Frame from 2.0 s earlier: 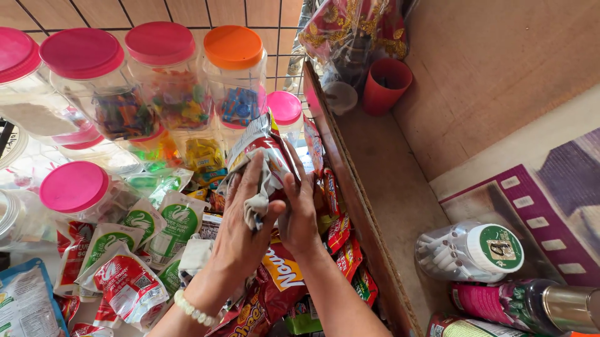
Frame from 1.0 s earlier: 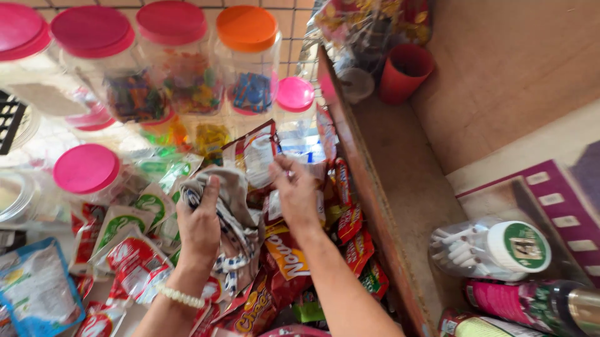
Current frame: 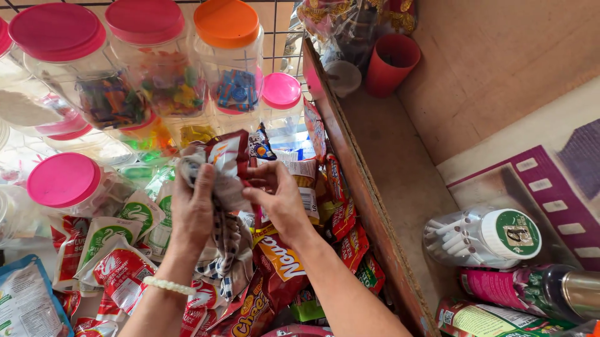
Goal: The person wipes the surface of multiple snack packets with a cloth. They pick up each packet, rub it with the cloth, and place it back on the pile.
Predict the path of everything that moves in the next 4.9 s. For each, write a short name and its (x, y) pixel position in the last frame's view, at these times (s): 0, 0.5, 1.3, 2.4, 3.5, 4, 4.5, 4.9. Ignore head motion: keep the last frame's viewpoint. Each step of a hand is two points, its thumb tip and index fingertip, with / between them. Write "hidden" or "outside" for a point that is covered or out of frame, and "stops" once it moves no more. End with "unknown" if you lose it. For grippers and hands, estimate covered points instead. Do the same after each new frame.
maroon Nova snack packet: (228, 170) (262, 169) (254, 170) (257, 189) (227, 153) (236, 151) (271, 176) (270, 173)
grey checkered cloth: (217, 225) (234, 192) (212, 196) (203, 230) (215, 194) (215, 197) (215, 211) (199, 207)
left hand: (207, 167)/(202, 153) (277, 191)/(257, 157) (260, 187)/(244, 159) (208, 160)/(225, 152) (288, 213)/(260, 152) (289, 200)/(256, 146) (220, 158)/(222, 149) (250, 192)/(206, 162)
right hand: (245, 187)/(254, 171) (281, 165)/(264, 167) (282, 163)/(252, 147) (314, 146)/(274, 140) (279, 165)/(251, 159) (295, 163)/(259, 168) (329, 153)/(294, 141) (310, 149)/(287, 142)

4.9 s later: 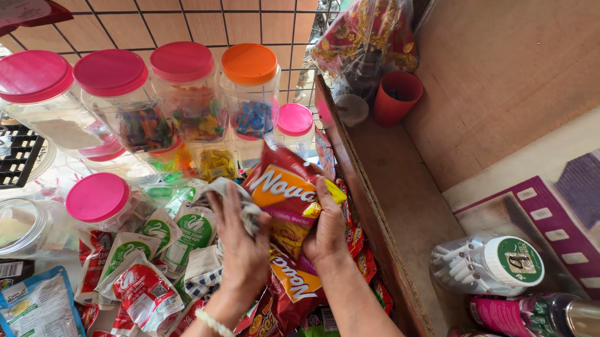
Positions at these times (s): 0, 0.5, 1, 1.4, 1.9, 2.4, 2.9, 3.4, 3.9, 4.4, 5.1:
maroon Nova snack packet: (286, 198) (289, 185) (289, 186) (303, 181) (264, 214) (247, 198) (265, 190) (258, 178) (274, 206) (283, 190) (275, 194)
grey checkered cloth: (220, 229) (221, 238) (227, 229) (248, 258) (226, 219) (213, 254) (226, 218) (234, 212) (227, 239) (226, 251) (215, 246)
left hand: (267, 216)/(228, 187) (279, 211)/(239, 179) (272, 201)/(234, 172) (312, 270)/(277, 228) (241, 184)/(219, 153) (236, 199)/(225, 183) (263, 211)/(237, 172) (288, 217)/(267, 172) (235, 178)/(233, 172) (202, 191)/(214, 204) (253, 211)/(212, 183)
right hand: (323, 177)/(302, 170) (333, 180)/(310, 173) (330, 184)/(306, 177) (346, 180)/(327, 169) (276, 199)/(262, 180) (283, 193)/(302, 172) (299, 196)/(283, 186) (301, 190)/(279, 194) (323, 185)/(286, 187) (343, 177)/(308, 167) (330, 188)/(299, 176)

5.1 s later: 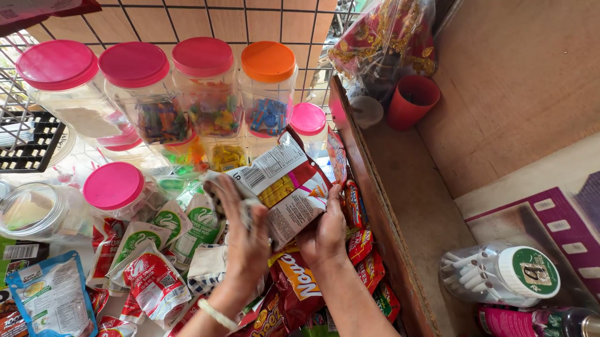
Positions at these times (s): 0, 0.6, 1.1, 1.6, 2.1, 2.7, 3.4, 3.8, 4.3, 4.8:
maroon Nova snack packet: (283, 190) (297, 184) (318, 195) (309, 190) (304, 188) (303, 191) (299, 183) (288, 161) (221, 150) (204, 219)
grey checkered cloth: (223, 239) (242, 226) (244, 216) (238, 236) (237, 242) (237, 235) (239, 257) (243, 254) (219, 271) (219, 271)
left hand: (262, 207)/(222, 177) (292, 249)/(295, 210) (310, 244)/(303, 184) (303, 243)/(276, 197) (298, 256)/(292, 231) (271, 226)/(263, 205) (310, 269)/(307, 244) (253, 215)/(242, 201) (200, 172)/(209, 149) (169, 269)/(168, 198)
right hand: (338, 187)/(308, 174) (322, 176)/(278, 185) (307, 209)/(299, 180) (331, 183)/(312, 171) (333, 181)/(309, 176) (335, 180)/(313, 170) (332, 179)/(309, 170) (322, 151)/(313, 138) (293, 131)/(251, 126) (256, 187)/(258, 177)

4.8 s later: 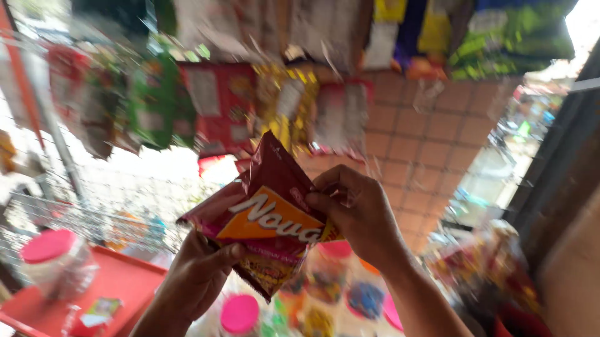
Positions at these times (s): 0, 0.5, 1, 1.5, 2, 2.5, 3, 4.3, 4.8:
maroon Nova snack packet: (267, 217) (230, 262) (216, 181) (267, 169) (322, 203) (308, 224) (290, 233) (313, 219) (310, 220)
grey checkered cloth: (258, 268) (258, 268) (258, 268) (258, 268) (257, 252) (266, 223) (248, 220) (247, 227) (251, 231)
left hand: (240, 248)/(241, 194) (184, 285)/(201, 249) (163, 195)/(184, 174) (215, 191)/(228, 166) (257, 247)/(259, 232) (293, 209)/(294, 191) (256, 190)/(246, 172) (305, 238)/(294, 208) (296, 229)/(287, 202)
right hand: (311, 201)/(314, 193) (265, 228)/(265, 224) (261, 125)/(253, 114) (319, 143)/(303, 125) (357, 183)/(348, 181) (324, 204)/(308, 212) (315, 208)/(292, 210) (304, 228)/(306, 207) (313, 217)/(295, 213)

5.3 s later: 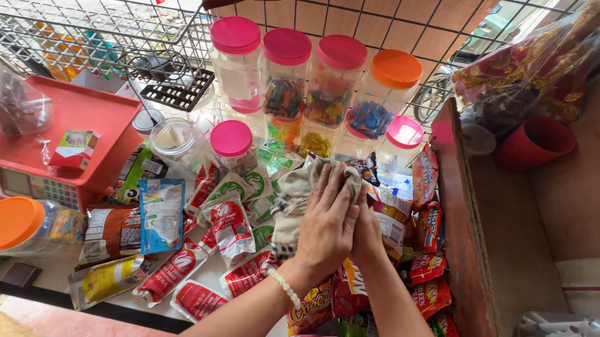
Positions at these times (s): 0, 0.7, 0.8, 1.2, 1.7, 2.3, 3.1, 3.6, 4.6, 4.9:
maroon Nova snack packet: (362, 195) (333, 214) (329, 212) (331, 197) (342, 182) (345, 171) (341, 198) (362, 179) (373, 179) (373, 178)
grey checkered cloth: (307, 195) (304, 180) (284, 204) (284, 208) (316, 180) (320, 179) (296, 182) (307, 194) (311, 207) (312, 207)
left hand: (353, 207)/(348, 179) (317, 166)/(308, 144) (292, 152)/(295, 147) (316, 174)/(307, 153) (333, 179)/(316, 150) (359, 195)/(353, 164) (321, 143)/(316, 130) (332, 205)/(320, 185) (322, 217)/(332, 204) (324, 224)/(337, 206)
right hand: (369, 187)/(342, 176) (363, 181)/(333, 172) (376, 178)/(343, 174) (365, 179)/(374, 172) (368, 190)/(348, 180) (379, 189)/(350, 177) (394, 201)/(372, 164) (391, 181)/(370, 168) (401, 178)/(386, 168) (405, 178)/(390, 167)

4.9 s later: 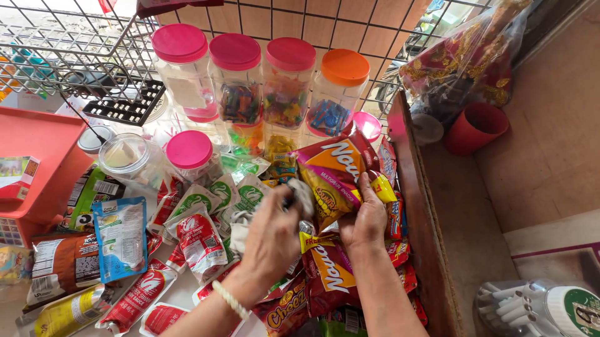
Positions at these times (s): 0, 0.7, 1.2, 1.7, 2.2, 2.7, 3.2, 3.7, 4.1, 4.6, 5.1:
maroon Nova snack packet: (337, 176) (329, 181) (325, 178) (312, 181) (304, 210) (332, 191) (330, 202) (333, 209) (338, 203) stops
grey checkered cloth: (279, 211) (261, 194) (275, 200) (281, 196) (254, 228) (299, 182) (302, 180) (306, 178) (311, 186) stops
left hand: (292, 226)/(303, 207) (273, 192)/(278, 185) (320, 221)/(317, 197) (328, 221)/(326, 200) (284, 198)/(280, 180) (326, 212)/(322, 181) (334, 210)/(334, 181) (333, 192)/(332, 173) (342, 205)/(337, 181) (341, 198)/(339, 179) (344, 203)/(339, 184)
right hand: (367, 173)/(352, 164) (355, 175)/(345, 168) (334, 186)/(333, 185) (347, 182)/(314, 173) (354, 181)/(316, 185) (346, 187)/(326, 175) (346, 189)/(323, 178) (353, 185)/(323, 176) (354, 184)/(325, 178) (354, 184)/(330, 180) (355, 180)/(335, 177)

